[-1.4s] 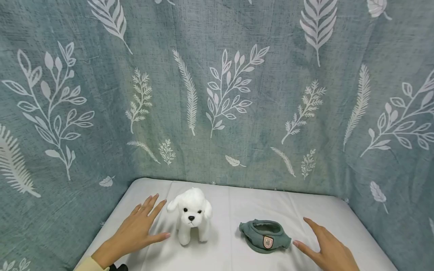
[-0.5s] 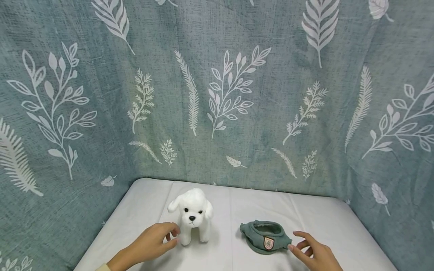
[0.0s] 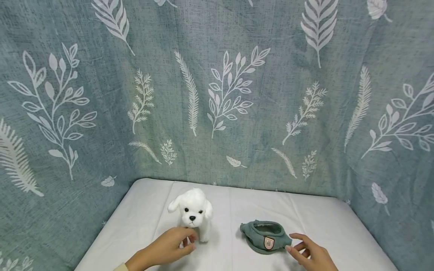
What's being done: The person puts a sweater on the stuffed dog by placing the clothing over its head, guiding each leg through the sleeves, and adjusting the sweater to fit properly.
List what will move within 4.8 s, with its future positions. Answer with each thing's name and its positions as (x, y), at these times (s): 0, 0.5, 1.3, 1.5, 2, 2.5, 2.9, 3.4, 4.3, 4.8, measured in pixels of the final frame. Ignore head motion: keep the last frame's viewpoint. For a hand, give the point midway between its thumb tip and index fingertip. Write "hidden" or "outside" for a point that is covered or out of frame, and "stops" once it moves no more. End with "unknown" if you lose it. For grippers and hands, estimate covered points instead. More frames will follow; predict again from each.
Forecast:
left hand: (203, 240) (223, 243) (245, 232) (247, 230) (254, 224) (258, 222) (262, 224) (262, 231) stops
right hand: (289, 236) (286, 235) (284, 232) (283, 232) (281, 229) (279, 227) (278, 230) (277, 234) (277, 237) (278, 234)

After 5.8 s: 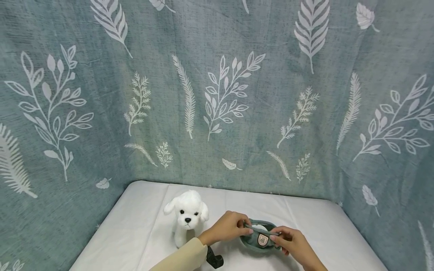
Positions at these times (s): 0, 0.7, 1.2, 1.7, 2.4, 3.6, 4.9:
small green sweater with badge: (260, 236) (260, 233) (259, 228) (257, 222) (250, 217) (234, 206) (215, 198)
left hand: (256, 226) (257, 224) (256, 219) (253, 214) (245, 209) (229, 197) (212, 189)
right hand: (273, 230) (273, 227) (273, 224) (272, 218) (264, 212) (249, 200) (231, 194)

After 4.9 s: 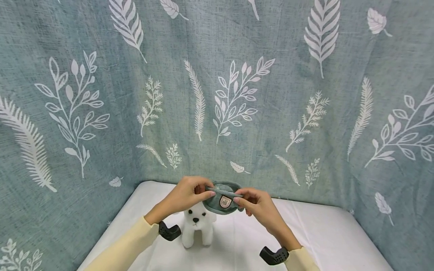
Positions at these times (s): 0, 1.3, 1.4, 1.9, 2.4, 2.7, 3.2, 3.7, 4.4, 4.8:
white stuffed dog: (198, 223) (198, 223) (198, 223) (198, 223) (198, 223) (198, 223) (198, 223) (203, 214) stops
small green sweater with badge: (223, 199) (195, 201) (195, 201) (197, 203) (197, 206) (196, 208) (197, 212) (198, 219) stops
left hand: (220, 190) (192, 191) (192, 191) (192, 194) (196, 194) (197, 195) (197, 196) (195, 201) stops
right hand: (239, 195) (210, 196) (209, 197) (210, 196) (210, 193) (209, 193) (210, 196) (213, 204) stops

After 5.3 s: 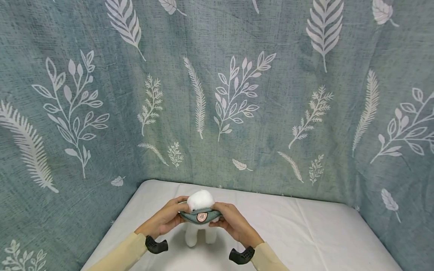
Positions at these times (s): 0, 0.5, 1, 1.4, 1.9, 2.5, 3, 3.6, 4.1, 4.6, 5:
small green sweater with badge: (201, 216) (202, 221) (202, 218) (201, 222) (202, 223) (202, 229) (202, 224) (202, 226) (204, 226) (203, 232) (203, 232)
left hand: (198, 201) (200, 202) (197, 204) (196, 206) (199, 204) (200, 208) (200, 205) (201, 206) (204, 207) (203, 212) (202, 211)
right hand: (214, 205) (215, 207) (216, 205) (218, 207) (214, 206) (213, 210) (212, 208) (211, 209) (210, 210) (209, 214) (209, 213)

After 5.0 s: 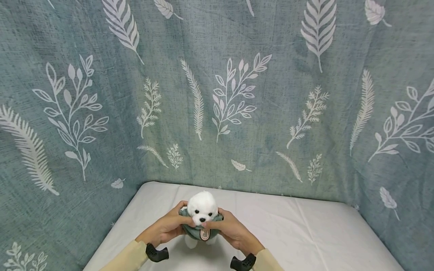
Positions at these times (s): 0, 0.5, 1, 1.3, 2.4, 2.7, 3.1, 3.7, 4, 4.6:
white stuffed dog: (202, 217) (201, 218) (200, 218) (200, 218) (202, 217) (205, 217) (207, 219) (207, 230) (207, 233) (206, 235)
small green sweater with badge: (202, 233) (201, 233) (201, 233) (201, 233) (202, 232) (204, 230) (207, 225) (211, 219) stops
left hand: (201, 211) (200, 212) (200, 211) (199, 212) (203, 209) (205, 207) (208, 205) (213, 209) (213, 212) (211, 214)
right hand: (209, 214) (212, 214) (214, 213) (213, 214) (214, 213) (216, 209) (218, 209) (222, 215) (221, 217) (219, 219)

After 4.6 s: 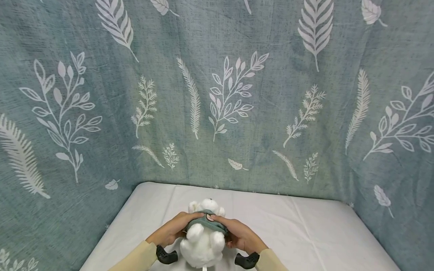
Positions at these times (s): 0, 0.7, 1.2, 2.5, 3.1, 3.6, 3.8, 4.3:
white stuffed dog: (203, 236) (204, 236) (203, 236) (208, 240) (207, 241) (206, 245) stops
small green sweater with badge: (207, 221) (207, 220) (207, 219) (215, 220) (216, 219) (215, 222) (216, 224) (217, 225)
left hand: (209, 214) (207, 215) (207, 216) (221, 233) (218, 229) (216, 222) (213, 222) (220, 220)
right hand: (217, 219) (216, 219) (216, 220) (225, 228) (229, 220) (220, 225) (227, 218) (231, 220)

